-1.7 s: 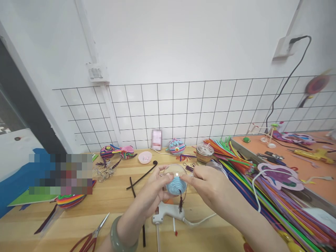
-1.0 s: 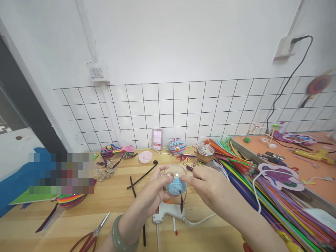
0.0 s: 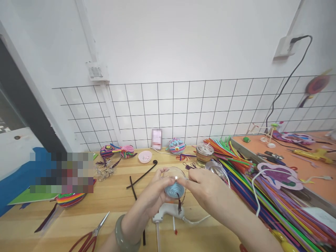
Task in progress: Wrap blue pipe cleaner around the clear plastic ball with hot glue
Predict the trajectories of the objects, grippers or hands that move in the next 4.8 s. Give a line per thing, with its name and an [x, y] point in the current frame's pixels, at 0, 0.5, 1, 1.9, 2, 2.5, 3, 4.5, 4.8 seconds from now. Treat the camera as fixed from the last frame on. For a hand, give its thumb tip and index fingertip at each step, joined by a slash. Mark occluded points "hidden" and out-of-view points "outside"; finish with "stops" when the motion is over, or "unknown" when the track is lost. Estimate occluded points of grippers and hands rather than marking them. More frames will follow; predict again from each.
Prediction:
clear plastic ball with blue pipe cleaner and tassel: [174, 184] [174, 183] [174, 182] [172, 177] [172, 176] [172, 175] [172, 174] [178, 172] [180, 176]
left hand: [177, 179]/[171, 171] [174, 177]/[170, 168] [175, 177]/[170, 167] [170, 171]/[167, 163] [170, 171]/[167, 163] [169, 169]/[166, 164] [168, 170]/[167, 162] [168, 166]/[177, 164] [166, 165]/[176, 163]
right hand: [183, 179]/[186, 189] [186, 182]/[179, 179] [189, 176]/[185, 176] [188, 177]/[181, 175] [187, 178]/[180, 174] [186, 179]/[178, 173] [184, 180]/[178, 172] [183, 182]/[182, 164] [186, 186]/[182, 166]

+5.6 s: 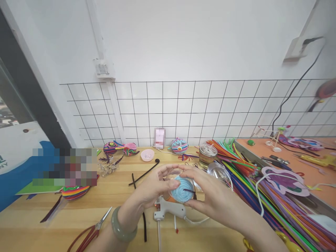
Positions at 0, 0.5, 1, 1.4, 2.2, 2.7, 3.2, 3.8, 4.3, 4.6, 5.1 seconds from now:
clear plastic ball with blue pipe cleaner and tassel: [181, 187] [168, 169] [149, 154] [147, 154] [155, 159] stops
white hot glue gun: [166, 206] [166, 206] [160, 202] [189, 172] [203, 165] [200, 166] [200, 166] [200, 166] [201, 165] stops
left hand: [180, 182]/[181, 167] [167, 166]/[163, 155] [149, 151]/[148, 144] [147, 153]/[143, 142] [159, 163]/[152, 145] stops
right hand: [188, 200]/[178, 176] [202, 175]/[199, 173] [175, 216]/[167, 203] [189, 182]/[188, 183] [201, 179]/[199, 190] [197, 179]/[194, 188] [198, 179]/[198, 191] [199, 180]/[216, 202] [199, 178]/[199, 190] [199, 177]/[197, 185] [200, 176]/[199, 185]

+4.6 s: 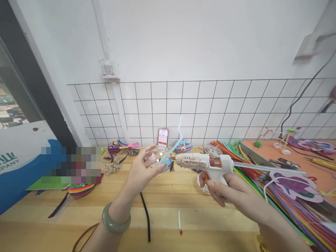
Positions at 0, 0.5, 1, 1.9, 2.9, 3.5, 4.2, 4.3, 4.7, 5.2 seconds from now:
clear plastic ball with blue pipe cleaner and tassel: [160, 158] [160, 158] [160, 158] [160, 158] [157, 158] [177, 178] [178, 177] [178, 177] [179, 176] [180, 174]
white hot glue gun: [208, 166] [209, 165] [209, 165] [209, 165] [169, 206] [174, 212] stops
left hand: [166, 164]/[156, 146] [164, 164]/[156, 145] [164, 164]/[157, 145] [165, 164]/[157, 145] [161, 160]/[154, 145] [180, 183]/[175, 161] [178, 179]/[175, 160] [178, 179]/[175, 159] [179, 176]/[176, 159] [178, 172]/[175, 159]
right hand: [205, 178]/[202, 186] [206, 178]/[204, 186] [205, 180]/[205, 191] [206, 179]/[205, 190] [185, 214]/[176, 211] [198, 175]/[191, 170] [199, 179]/[190, 175] [198, 179]/[189, 175] [197, 179]/[188, 175] [196, 180]/[187, 172]

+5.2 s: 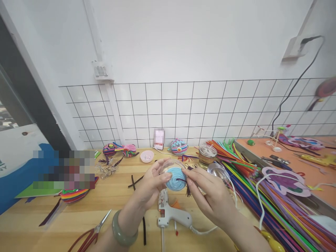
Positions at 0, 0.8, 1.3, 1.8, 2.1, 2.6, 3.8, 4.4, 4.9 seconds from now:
clear plastic ball with blue pipe cleaner and tassel: [174, 176] [175, 174] [175, 175] [173, 177] [173, 177] [173, 176] [164, 168] [171, 172] [172, 172]
left hand: [171, 173]/[170, 160] [173, 178]/[168, 158] [171, 170]/[172, 158] [174, 172]/[171, 160] [174, 172]/[170, 161] [172, 171]/[169, 161] [164, 164]/[160, 154] [172, 170]/[166, 157] [170, 169]/[165, 157]
right hand: [190, 181]/[180, 173] [180, 186]/[181, 167] [180, 185]/[176, 171] [178, 185]/[172, 173] [178, 185]/[171, 173] [182, 185]/[176, 167] [170, 211]/[171, 204] [190, 175]/[184, 172] [188, 179]/[178, 174]

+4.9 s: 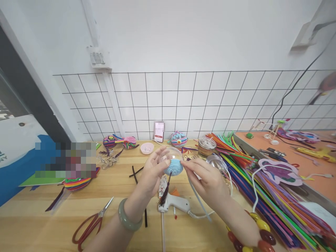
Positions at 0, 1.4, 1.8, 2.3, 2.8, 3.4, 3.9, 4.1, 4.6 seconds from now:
clear plastic ball with blue pipe cleaner and tassel: [172, 162] [175, 165] [176, 165] [175, 166] [175, 167] [175, 170] [150, 152] [143, 150] [137, 148]
white hot glue gun: [170, 202] [170, 202] [170, 202] [170, 202] [170, 202] [170, 202] [170, 202] [165, 196] [161, 190]
left hand: [171, 159]/[166, 148] [170, 160]/[170, 152] [169, 159]/[171, 155] [169, 157]/[171, 158] [173, 160]/[170, 157] [177, 163]/[169, 156] [149, 145]/[149, 143] [141, 142]/[140, 142] [134, 140]/[133, 139]
right hand: [188, 169]/[179, 164] [181, 174]/[179, 162] [182, 172]/[179, 160] [182, 173]/[178, 161] [180, 175]/[175, 165] [193, 164]/[185, 162] [184, 179]/[182, 181] [182, 203]/[175, 198] [177, 194]/[169, 187]

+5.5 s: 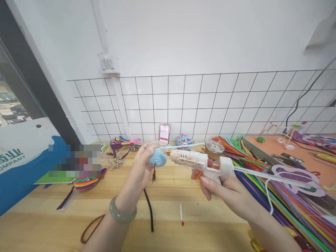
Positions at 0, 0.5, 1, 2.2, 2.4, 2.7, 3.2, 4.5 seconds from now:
right hand: [201, 176]/[211, 199] [198, 176]/[197, 185] [199, 177]/[201, 188] [199, 177]/[202, 188] [200, 177]/[204, 189] [200, 177]/[201, 188] stops

